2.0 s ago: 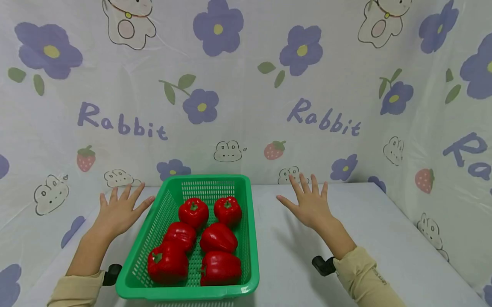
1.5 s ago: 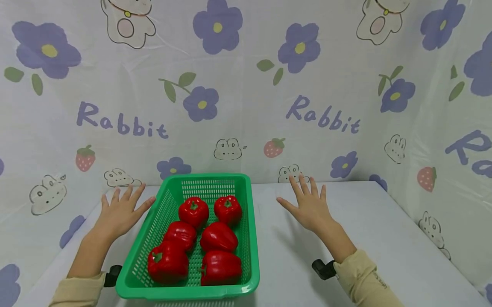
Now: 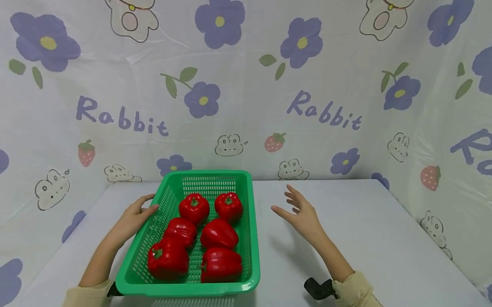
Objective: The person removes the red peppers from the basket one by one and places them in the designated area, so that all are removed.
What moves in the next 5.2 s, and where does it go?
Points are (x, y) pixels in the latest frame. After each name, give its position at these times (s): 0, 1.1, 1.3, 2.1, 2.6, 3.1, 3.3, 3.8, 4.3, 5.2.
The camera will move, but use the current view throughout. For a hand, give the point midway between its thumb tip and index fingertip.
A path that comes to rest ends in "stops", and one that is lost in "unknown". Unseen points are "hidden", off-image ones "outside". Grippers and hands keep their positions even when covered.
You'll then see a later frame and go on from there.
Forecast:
right hand: (281, 192) (266, 189) (261, 189) (236, 197) (224, 204) (209, 211) (204, 215) (195, 222) (185, 230) (180, 241)

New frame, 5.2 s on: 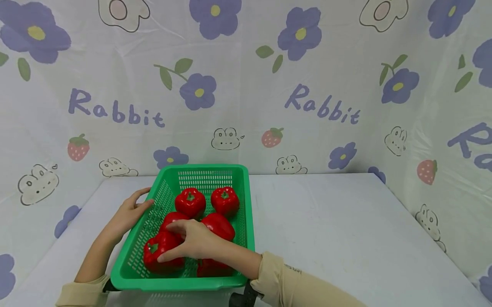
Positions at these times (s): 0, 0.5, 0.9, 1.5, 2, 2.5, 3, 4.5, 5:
red bell pepper: (163, 253) (163, 253) (162, 254) (162, 255) (161, 251) (161, 239) (174, 225) (240, 188) (262, 184)
right hand: (175, 233) (174, 234) (173, 235) (172, 239) (173, 233) (177, 221) (190, 207) (252, 179) (272, 177)

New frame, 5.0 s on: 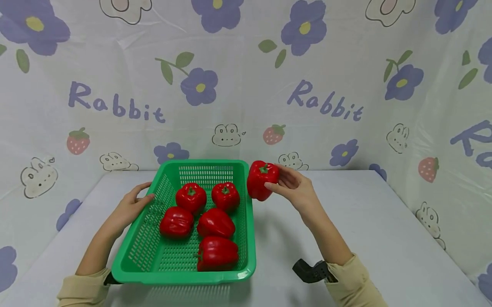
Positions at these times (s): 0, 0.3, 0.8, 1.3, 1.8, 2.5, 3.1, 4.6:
red bell pepper: (263, 180) (271, 182) (282, 188) (286, 195) (288, 199) stops
right hand: (274, 172) (282, 174) (291, 179) (294, 185) (295, 190) (297, 192) (298, 189) (274, 184)

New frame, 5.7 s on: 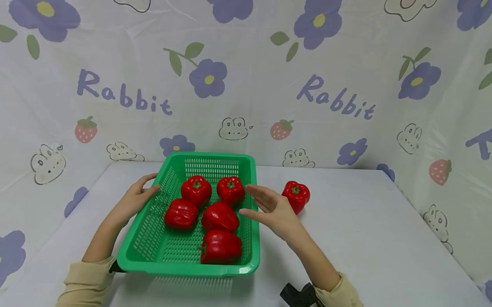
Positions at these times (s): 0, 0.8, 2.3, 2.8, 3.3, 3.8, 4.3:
right hand: (249, 194) (232, 204) (219, 223) (217, 227) (218, 232) stops

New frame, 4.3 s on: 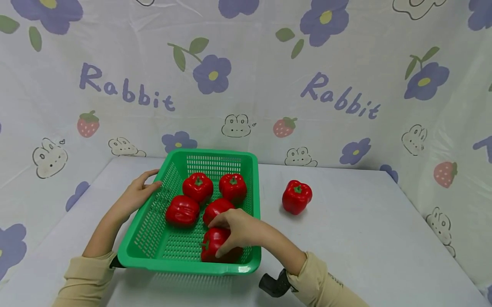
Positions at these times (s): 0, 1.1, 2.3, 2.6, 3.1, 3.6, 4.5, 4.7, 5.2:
red bell pepper: (221, 245) (208, 232) (241, 188) (259, 181) (285, 173) (309, 171) (329, 183) (330, 186) (330, 195)
right hand: (219, 232) (217, 214) (257, 177) (271, 172) (295, 165) (316, 164) (336, 175) (336, 178) (333, 185)

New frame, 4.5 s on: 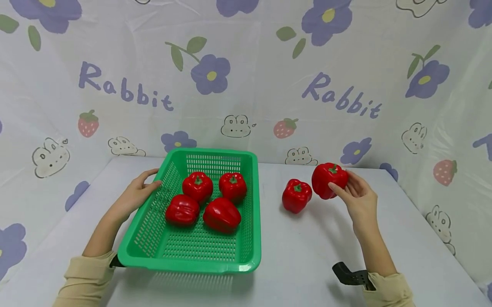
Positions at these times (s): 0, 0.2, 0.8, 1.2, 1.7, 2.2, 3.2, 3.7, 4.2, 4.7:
red bell pepper: (330, 181) (331, 184) (330, 193) stops
right hand: (336, 174) (337, 177) (334, 184) (335, 187) (335, 189) (334, 187) (334, 175) (317, 168) (301, 167) (283, 169)

